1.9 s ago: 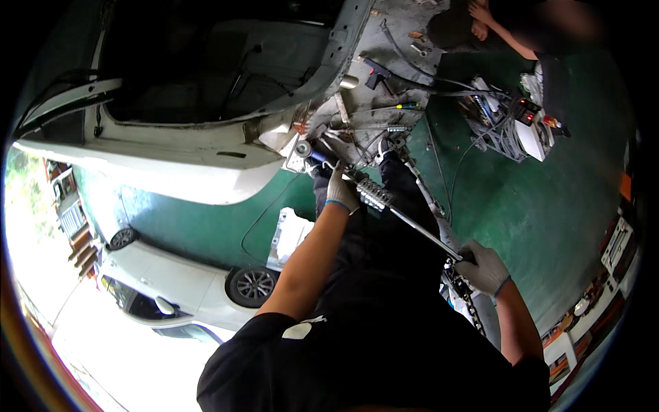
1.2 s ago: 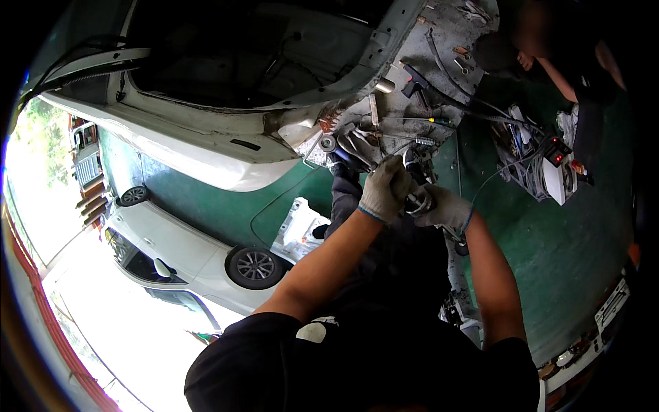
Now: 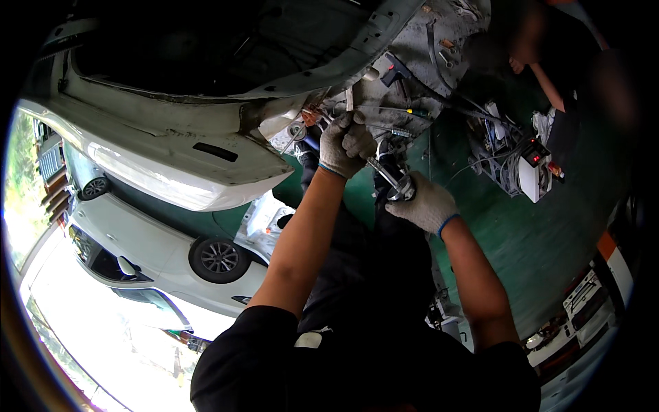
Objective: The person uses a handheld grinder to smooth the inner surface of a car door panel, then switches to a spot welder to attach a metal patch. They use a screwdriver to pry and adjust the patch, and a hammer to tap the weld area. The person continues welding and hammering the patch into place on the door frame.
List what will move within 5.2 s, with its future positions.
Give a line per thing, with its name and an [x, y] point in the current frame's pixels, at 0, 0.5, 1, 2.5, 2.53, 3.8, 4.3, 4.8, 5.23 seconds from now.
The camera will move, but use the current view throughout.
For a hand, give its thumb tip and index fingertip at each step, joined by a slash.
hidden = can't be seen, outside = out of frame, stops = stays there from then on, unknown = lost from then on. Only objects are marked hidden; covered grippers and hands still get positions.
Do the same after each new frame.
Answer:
steel slide hammer with hook: [380, 169] [383, 165] [392, 166] [398, 169] [398, 170] [398, 165] [394, 172] [390, 166] [386, 165]
thin metal rod: hidden hidden hidden hidden hidden hidden [320, 127] [310, 133] [302, 132]
left hand: [346, 115]/[359, 120] [344, 115]/[359, 121] [345, 113]/[359, 118] [349, 112]/[361, 120] [349, 112]/[361, 119] [351, 112]/[363, 120] [340, 123]/[356, 122] [292, 137]/[306, 121] [280, 142]/[295, 134]
right hand: [392, 206]/[410, 180] [405, 209]/[417, 183] [444, 227]/[447, 214] [393, 178]/[397, 167] [390, 175]/[394, 165] [409, 182]/[414, 169] [442, 222]/[449, 211] [441, 216]/[446, 206] [435, 210]/[438, 200]

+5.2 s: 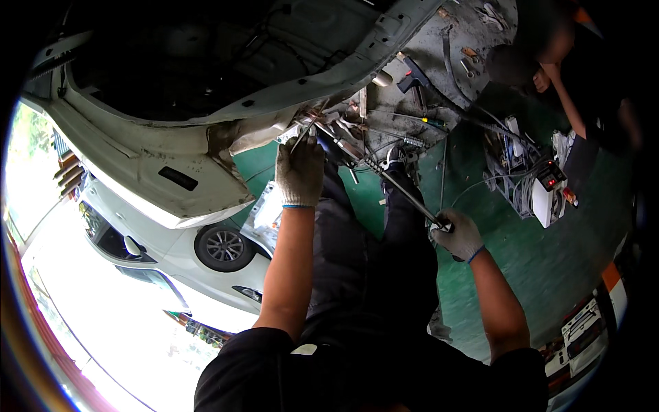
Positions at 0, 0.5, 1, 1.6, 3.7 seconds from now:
steel slide hammer with hook: [389, 179] [401, 169] [399, 134] [395, 109] hidden
triangular copper pulling tab: [310, 125] [310, 125] [310, 125] [310, 125] [314, 101]
thin metal rod: [300, 140] [279, 190] hidden hidden hidden
left hand: [278, 149]/[293, 142] [255, 188]/[274, 189] [66, 242]/[58, 225] [81, 196]/[55, 180] unknown
right hand: [435, 232]/[440, 221] [433, 224]/[438, 219] [405, 158]/[413, 150] [398, 118]/[405, 116] [322, 91]/[318, 89]

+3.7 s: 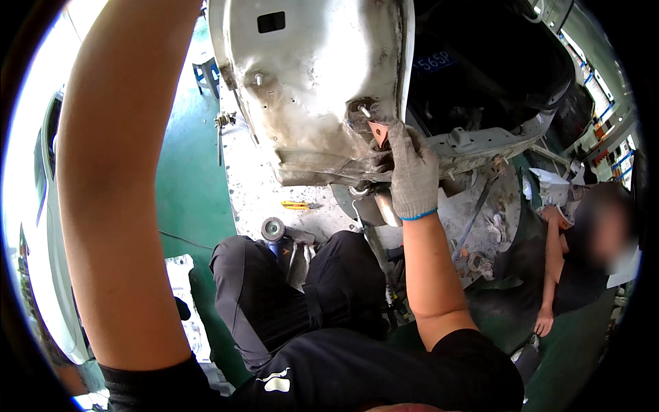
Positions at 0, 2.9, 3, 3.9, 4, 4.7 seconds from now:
triangular copper pulling tab: [379, 133] [333, 219] [337, 225] [320, 253] [321, 252] [341, 259]
right hand: [398, 125]/[385, 133] [345, 212]/[328, 213] [343, 224]/[328, 224] [327, 250]/[316, 254] [327, 250]/[315, 252] [340, 260]/[333, 261]

